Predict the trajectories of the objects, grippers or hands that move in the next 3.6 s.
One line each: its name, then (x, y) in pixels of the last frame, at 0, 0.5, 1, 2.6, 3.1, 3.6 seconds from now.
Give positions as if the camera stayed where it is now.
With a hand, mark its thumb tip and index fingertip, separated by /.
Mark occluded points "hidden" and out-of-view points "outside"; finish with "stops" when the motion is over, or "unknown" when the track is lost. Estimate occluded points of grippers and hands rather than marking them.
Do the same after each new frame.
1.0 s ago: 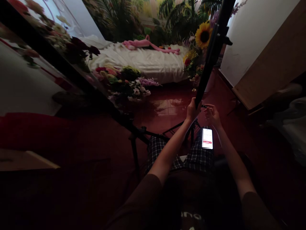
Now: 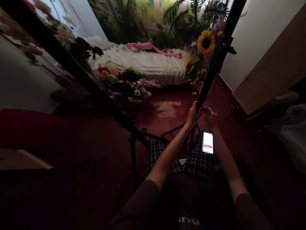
black light stand: (208, 81) (199, 95) stops
black light stand: (100, 97) (100, 97) hidden hidden (95, 89) (85, 91)
left hand: (202, 106)/(200, 104) (156, 120)/(157, 119) unknown
right hand: (206, 108)/(203, 112) (207, 105)/(203, 115) (176, 112)/(175, 124) (138, 130)/(126, 117) (131, 120)/(134, 119) (126, 110)/(133, 124)

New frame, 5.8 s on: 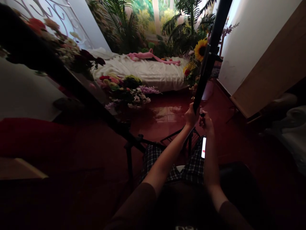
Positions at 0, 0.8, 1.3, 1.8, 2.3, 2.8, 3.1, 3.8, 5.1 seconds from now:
black light stand: (202, 83) (201, 86) (199, 89) (200, 88) (201, 88) (199, 89) (199, 89) (200, 88) (176, 110)
black light stand: (93, 104) (93, 104) (93, 104) (93, 104) (93, 104) (93, 104) (93, 104) (93, 104) (76, 104)
right hand: (203, 109)/(201, 117) (208, 109)/(206, 107) (194, 65)/(201, 58) (190, 97)/(199, 90) (190, 97)/(193, 93) (199, 115)/(201, 107) (202, 115)/(203, 110) (200, 111)/(199, 112) (176, 126)/(175, 123)

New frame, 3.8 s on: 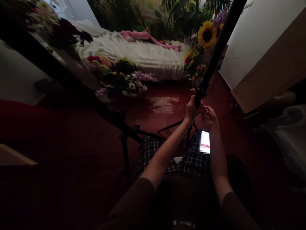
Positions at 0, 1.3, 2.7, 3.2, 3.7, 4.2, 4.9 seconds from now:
black light stand: (207, 78) (190, 100) stops
black light stand: (88, 97) (63, 84) (54, 78) (40, 81) (50, 76) (58, 78) (63, 79)
left hand: (201, 100)/(198, 98) (93, 97)/(100, 97) (102, 102)/(106, 104) (102, 103)/(106, 104) unknown
right hand: (202, 104)/(201, 106) (176, 118)/(174, 116) (122, 116)/(119, 110) outside (74, 101)/(78, 79) (79, 111)/(83, 91) (118, 109)/(122, 108)

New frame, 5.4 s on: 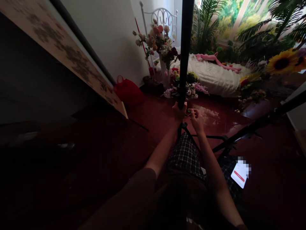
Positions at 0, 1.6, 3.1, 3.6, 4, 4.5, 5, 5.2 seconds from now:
black light stand: (260, 124) (260, 124) (283, 107) (283, 105) (282, 105) (288, 106) (289, 108) (288, 109)
black light stand: (183, 84) (184, 91) stops
right hand: (191, 109)/(188, 111) (247, 139)/(241, 139) (266, 131)/(255, 140) (258, 136)/(256, 134) (265, 127)/(266, 123) (258, 140)/(263, 133) (253, 142)/(262, 134) (261, 138)/(259, 132)

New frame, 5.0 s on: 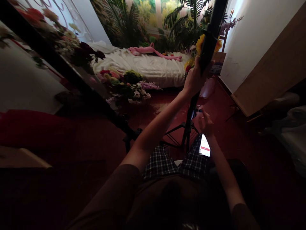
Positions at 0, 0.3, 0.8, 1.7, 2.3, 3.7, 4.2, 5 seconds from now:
black light stand: (199, 82) (199, 83) (200, 81) (199, 82) (199, 83) (192, 102) stops
black light stand: (95, 99) (95, 99) (95, 99) (95, 99) (95, 99) hidden (90, 89) (93, 91)
left hand: (212, 65)/(205, 61) (212, 64)/(204, 62) (212, 64)/(205, 62) (203, 86)/(200, 81) (202, 89)/(202, 82) unknown
right hand: (199, 118)/(202, 108) (201, 113)/(199, 108) (200, 109)/(201, 110) (200, 111)/(199, 111) (201, 108)/(200, 114) (138, 120)/(143, 130) (119, 112)/(130, 117) (120, 123)/(119, 119)

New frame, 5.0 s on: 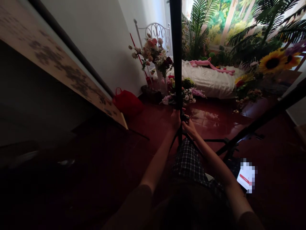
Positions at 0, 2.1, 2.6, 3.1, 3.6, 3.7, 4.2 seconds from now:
black light stand: (258, 124) (258, 124) (258, 124) (258, 124) (258, 124) (277, 107) (273, 106)
right hand: (182, 120)/(181, 116) (184, 117)/(181, 112) (186, 119)/(184, 115) (232, 135)/(230, 132) (250, 140)/(247, 138) (254, 141)/(252, 139) (265, 144)/(260, 141)

